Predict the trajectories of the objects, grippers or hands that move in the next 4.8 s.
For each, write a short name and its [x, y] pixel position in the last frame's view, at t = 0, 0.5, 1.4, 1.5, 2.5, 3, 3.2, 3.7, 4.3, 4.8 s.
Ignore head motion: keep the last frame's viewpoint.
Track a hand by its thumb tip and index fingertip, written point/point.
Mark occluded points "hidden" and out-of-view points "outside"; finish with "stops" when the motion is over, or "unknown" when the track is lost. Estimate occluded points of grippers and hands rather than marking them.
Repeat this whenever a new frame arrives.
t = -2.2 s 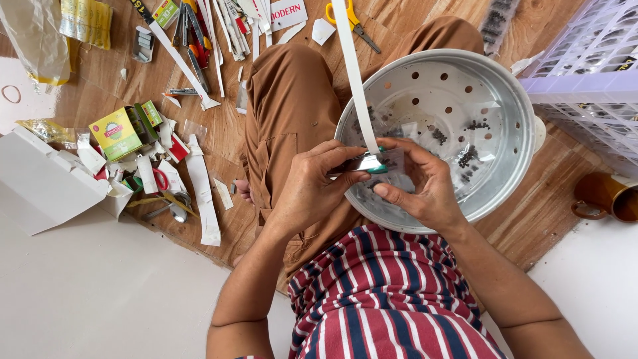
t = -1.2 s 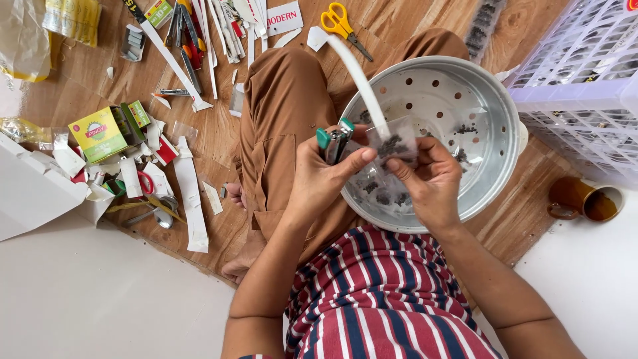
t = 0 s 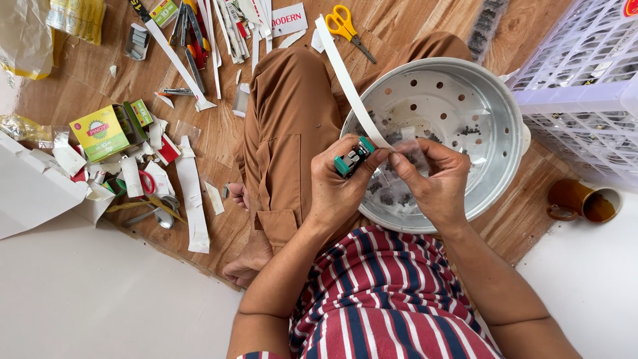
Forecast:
green and silver stapler: [354, 158] [363, 157] [364, 144] [375, 145] [364, 139] [365, 132] [366, 147] [373, 158] [367, 152] [363, 151]
long white cardboard strip: [347, 85] [352, 96] [361, 87] [387, 85] [366, 66] [379, 71] [393, 93] [375, 72] [365, 74] [370, 82]
left hand: [388, 150]/[380, 156] [394, 147]/[383, 159] [391, 152]/[377, 163] [403, 150]/[390, 161] [383, 144]/[368, 150] [386, 151]/[373, 121] [370, 161]/[368, 121] [379, 167]/[382, 142] [376, 165]/[374, 142] [376, 168]/[363, 143]

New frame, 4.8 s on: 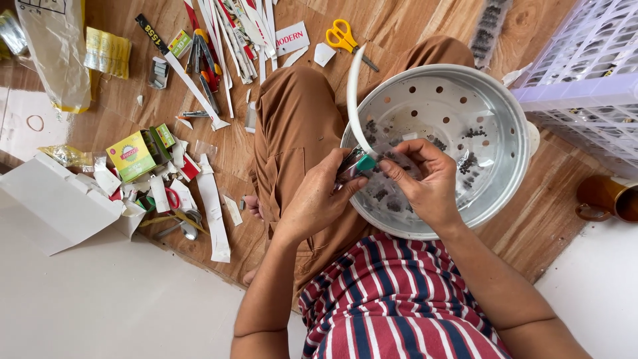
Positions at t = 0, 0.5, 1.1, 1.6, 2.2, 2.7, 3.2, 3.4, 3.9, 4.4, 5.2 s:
green and silver stapler: [357, 165] [379, 171] [363, 163] [386, 148] [431, 153] [377, 173] [371, 171] [373, 168] [381, 175] [358, 145] [333, 150]
long white cardboard strip: [353, 102] [376, 111] [427, 81] [343, 89] [343, 89] [343, 89] [343, 89] [343, 89] [343, 89] [343, 89] [352, 94]
left hand: [369, 181]/[357, 157] [370, 183]/[373, 157] [367, 176]/[362, 163] [402, 165]/[385, 145] [402, 228]/[407, 208] [370, 144]/[400, 155] [366, 137]/[388, 146] [371, 139]/[390, 148] [362, 140]/[392, 139] [401, 173]/[383, 128] [370, 175]/[354, 151]
right hand: [378, 163]/[391, 154] [387, 170]/[384, 156] [419, 153]/[417, 145] [399, 137]/[378, 127] [486, 66]/[457, 71] [407, 124]/[362, 143] [372, 130]/[349, 120] [374, 132]/[350, 119] [386, 123]/[371, 103] [370, 148]/[361, 119] [380, 152]/[373, 157]

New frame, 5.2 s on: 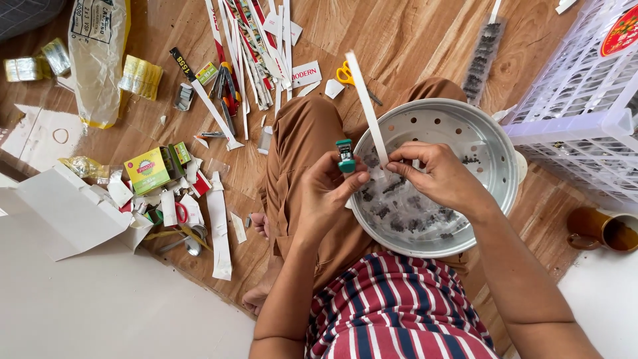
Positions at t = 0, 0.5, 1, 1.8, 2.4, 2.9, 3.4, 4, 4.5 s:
green and silver stapler: [346, 159] [353, 169] [357, 168] [357, 169] [351, 162] [359, 176] [370, 180] stops
long white cardboard strip: [367, 108] [325, 110] [345, 120] [332, 102] [331, 96] [392, 103] [395, 97] [385, 122] [362, 112]
small clear packet of dark seeds: hidden hidden hidden [456, 169] [392, 170] [401, 177] [409, 179] [405, 175] [401, 182]
left hand: [377, 181]/[364, 160] [384, 162]/[376, 174] [387, 165]/[382, 182] [382, 165]/[376, 178] [381, 158]/[370, 171] [373, 191]/[369, 155] [382, 196]/[380, 160] [385, 203]/[383, 170] [385, 197]/[384, 173]
right hand: [387, 163]/[380, 168] [381, 174]/[383, 166] [399, 166]/[400, 166] [464, 165]/[462, 145] [378, 180]/[378, 174] [393, 173]/[395, 166] [405, 176]/[404, 171] [393, 186]/[392, 179] [386, 206]/[386, 167]

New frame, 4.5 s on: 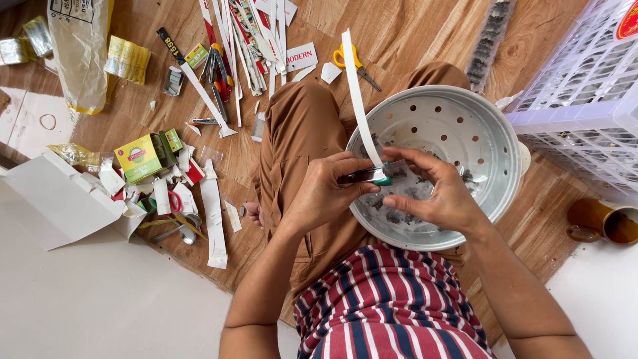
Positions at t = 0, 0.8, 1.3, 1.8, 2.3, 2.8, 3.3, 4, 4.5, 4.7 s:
green and silver stapler: [367, 177] [359, 148] [374, 159] [365, 168] [373, 175] [378, 167] [344, 165] [256, 132] [152, 108] [141, 86]
long white cardboard strip: [356, 100] [372, 129] [349, 80] stops
left hand: [380, 191]/[380, 165] [370, 161]/[372, 150] [378, 172]/[370, 152] [303, 217]/[352, 157] [371, 156]/[389, 162] [377, 155]/[393, 163] [332, 143]/[350, 159] [250, 143]/[240, 127] [171, 102]/[175, 109] [155, 94]/[154, 91]
right hand: [380, 200]/[382, 158] [382, 169]/[387, 149] [383, 149]/[378, 140] [390, 119]/[387, 111] [392, 134]/[379, 121] [392, 147]/[372, 136] [365, 202]/[356, 132] [347, 196]/[340, 142] [346, 191]/[335, 152] [377, 179]/[372, 141]

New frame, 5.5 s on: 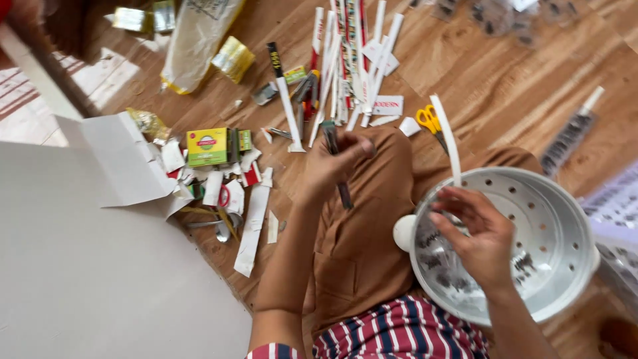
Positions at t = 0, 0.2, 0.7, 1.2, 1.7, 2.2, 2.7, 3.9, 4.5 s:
green and silver stapler: [337, 165] [395, 208] [418, 265] [411, 266] [411, 267] [409, 264] [413, 263] [426, 263] [470, 261]
small strip of staples: hidden [441, 197] [457, 242] [431, 243] hidden hidden hidden hidden hidden
left hand: [368, 142]/[367, 145] [441, 201]/[435, 196] [443, 213]/[458, 254] [432, 212]/[454, 231] [431, 213]/[449, 228] [429, 215]/[446, 227] [430, 216]/[443, 224] [427, 215]/[439, 220] [472, 282]/[468, 266]
right hand: [434, 220]/[448, 189] [429, 214]/[443, 195] [463, 249]/[461, 239] [443, 246]/[435, 244] [445, 248]/[432, 247] [451, 247]/[439, 246] [462, 244]/[440, 248] [424, 300]/[416, 294] [460, 271]/[467, 241]

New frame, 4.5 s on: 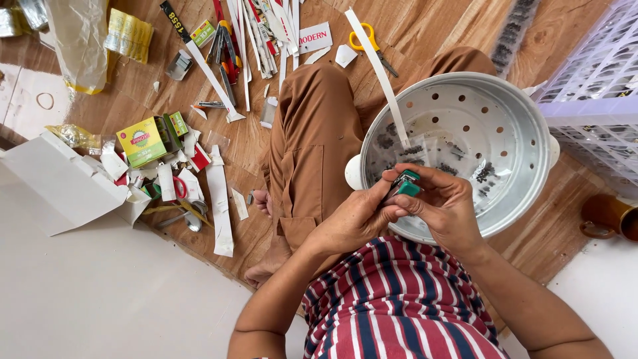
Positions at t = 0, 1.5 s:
green and silver stapler: [402, 186] [343, 117]
small clear packet of dark seeds: [412, 153] [397, 139]
left hand: [405, 209]/[402, 193] [381, 113]/[379, 115]
right hand: [393, 201]/[396, 167] [411, 171]/[409, 143]

